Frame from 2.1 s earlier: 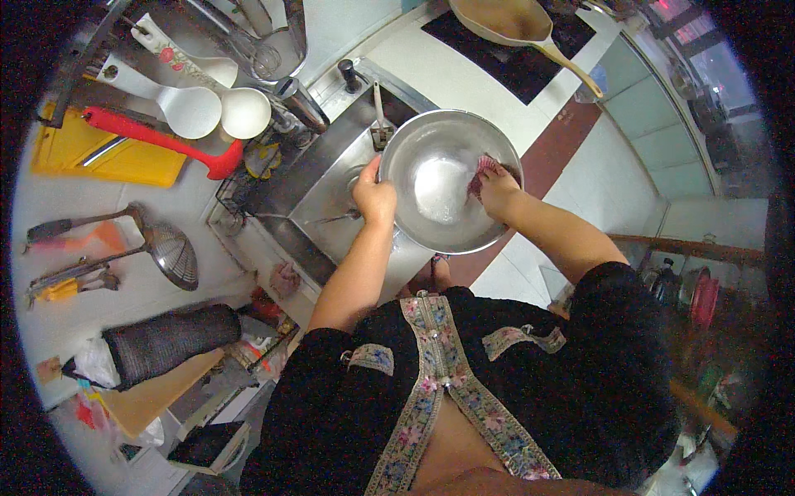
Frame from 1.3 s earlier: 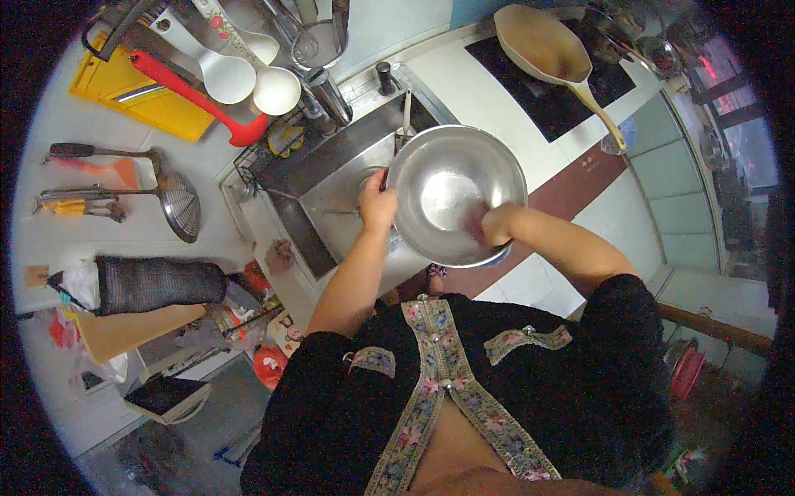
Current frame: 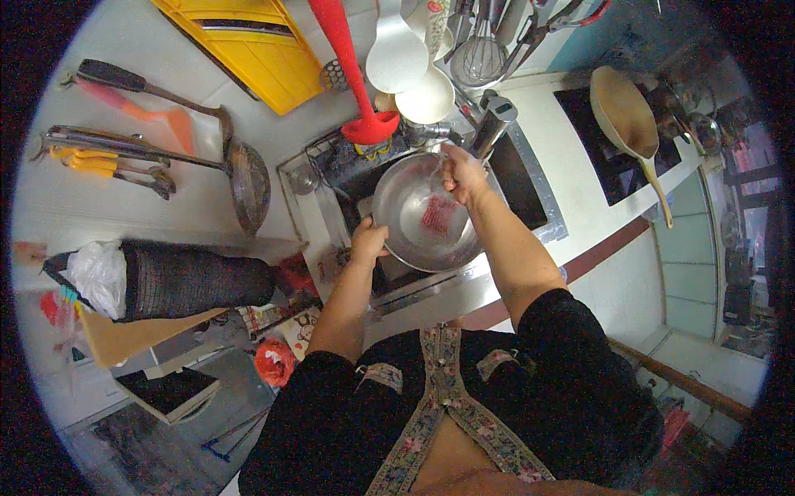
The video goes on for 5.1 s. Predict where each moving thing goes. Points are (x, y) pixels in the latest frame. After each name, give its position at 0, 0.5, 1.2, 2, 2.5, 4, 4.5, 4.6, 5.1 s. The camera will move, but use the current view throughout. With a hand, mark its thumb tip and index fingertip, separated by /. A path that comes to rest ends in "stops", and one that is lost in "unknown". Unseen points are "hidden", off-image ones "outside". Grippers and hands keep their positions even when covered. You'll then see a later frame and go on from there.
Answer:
stainless steel bowl: (429, 212) (440, 211) stops
pink striped dishcloth: (437, 215) (437, 215) (430, 209) (434, 199) (438, 212) (452, 198) (452, 190) (456, 189) (442, 183)
left hand: (385, 233)/(380, 221) (393, 231)/(390, 217) (395, 235)/(392, 217) (399, 233)/(395, 214) (399, 236)/(390, 214) (448, 182)/(450, 187) (446, 184)/(453, 195) (445, 184)/(453, 194) (444, 177)/(451, 191)
right hand: (445, 151)/(449, 162) (432, 172)/(432, 169) (440, 205)/(441, 198) (450, 209)/(438, 201) (435, 219)/(444, 215) (456, 182)/(454, 183) (448, 184)/(451, 200) stops

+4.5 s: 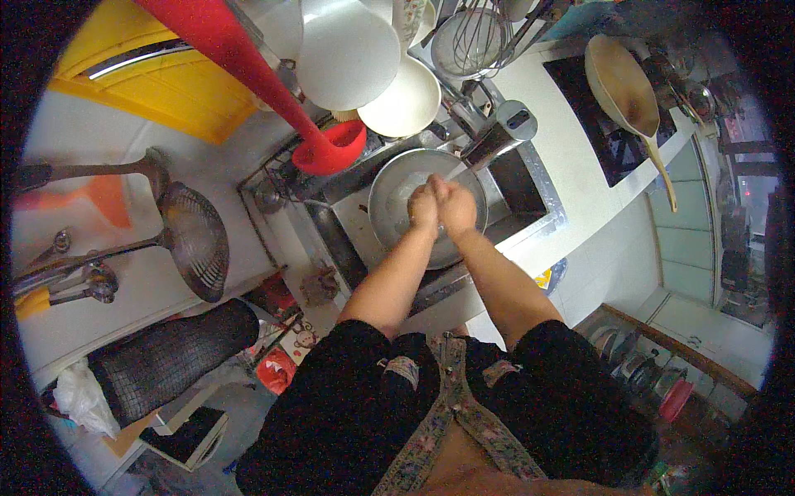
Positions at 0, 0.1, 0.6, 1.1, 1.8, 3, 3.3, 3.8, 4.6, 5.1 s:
stainless steel bowl: (427, 208) (427, 208) (427, 208) (427, 208) (427, 208) (427, 208) (429, 209) (431, 207) (456, 208) (442, 212)
pink striped dishcloth: (439, 186) (443, 185) (426, 180) (440, 196) (453, 201) (434, 196) (436, 194) (442, 250) (490, 192) (437, 154)
left hand: (430, 177)/(440, 188) (429, 177)/(439, 188) (427, 170)/(437, 186) (426, 172)/(439, 181) (442, 184)/(443, 184) (423, 175)/(436, 184) (397, 194)/(382, 184) (400, 263)/(403, 259) (422, 178)/(434, 190) (409, 192)/(413, 209)
right hand: (434, 181)/(438, 196) (436, 177)/(439, 191) (436, 178)/(440, 192) (434, 177)/(441, 195) (460, 178)/(455, 177) (433, 178)/(440, 190) (440, 181)/(446, 181) (446, 244)/(450, 236) (486, 213)/(492, 207) (436, 162)/(438, 154)

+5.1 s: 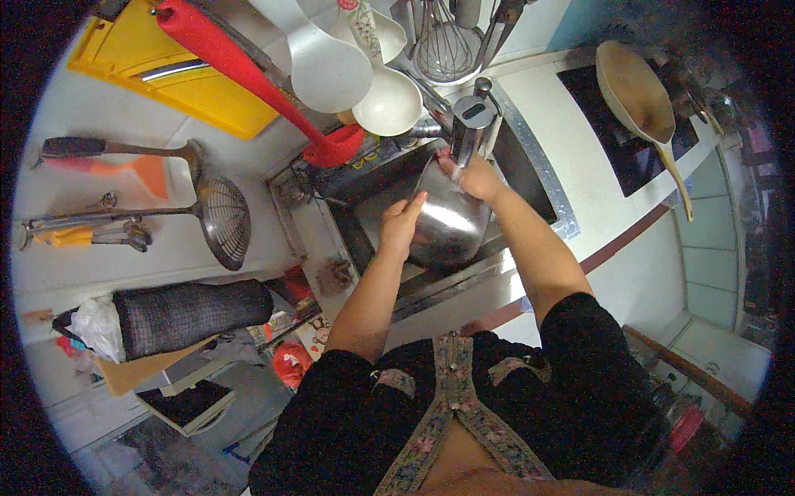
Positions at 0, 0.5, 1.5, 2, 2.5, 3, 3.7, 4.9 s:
stainless steel bowl: (450, 213) (441, 210) (435, 216) (458, 190) (452, 204) (459, 195) (455, 203) (451, 208)
pink striped dishcloth: (445, 159) hidden hidden (493, 204) (503, 196) (513, 205) (482, 205) (463, 216)
left hand: (420, 194)/(424, 210) (389, 203)/(406, 200) (394, 203)/(405, 197) (431, 190)/(440, 186) (458, 157)/(460, 161) (428, 204)/(404, 188) (432, 249)/(435, 241) (421, 249)/(422, 240)
right hand: (446, 166)/(450, 160) (497, 182)/(471, 196) (454, 170)/(448, 172) (468, 227)/(488, 195) (500, 211)/(509, 185) (506, 198)/(512, 199) (493, 215)/(488, 209) (460, 232)/(455, 227)

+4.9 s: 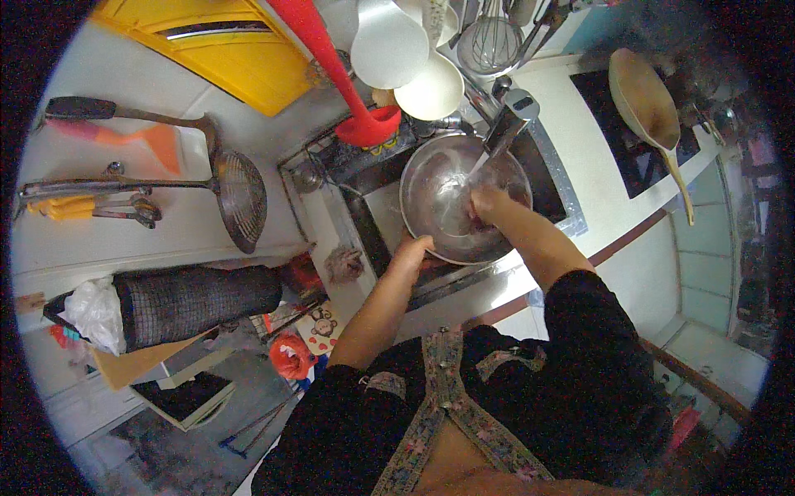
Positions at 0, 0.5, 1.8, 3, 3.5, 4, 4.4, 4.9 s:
stainless steel bowl: (465, 200) (468, 202) (470, 193) (452, 205) (438, 206) (421, 206) (428, 215) (396, 230)
pink striped dishcloth: (473, 210) (433, 149) (503, 207) (477, 158) (477, 181) (476, 206) (432, 161) (437, 153)
left hand: (434, 240)/(434, 231) (434, 247)/(438, 239) (431, 203)/(412, 185) (417, 185)/(417, 194) (380, 211)/(395, 211) (384, 217)/(406, 202) (397, 214)/(406, 210) (351, 251)/(367, 246)
right hand: (470, 224)/(465, 219) (441, 153)/(440, 139) (504, 235)/(512, 211) (474, 161)/(470, 153) (499, 176)/(469, 189) (471, 224)/(477, 195) (432, 186)/(429, 160) (440, 180)/(430, 192)

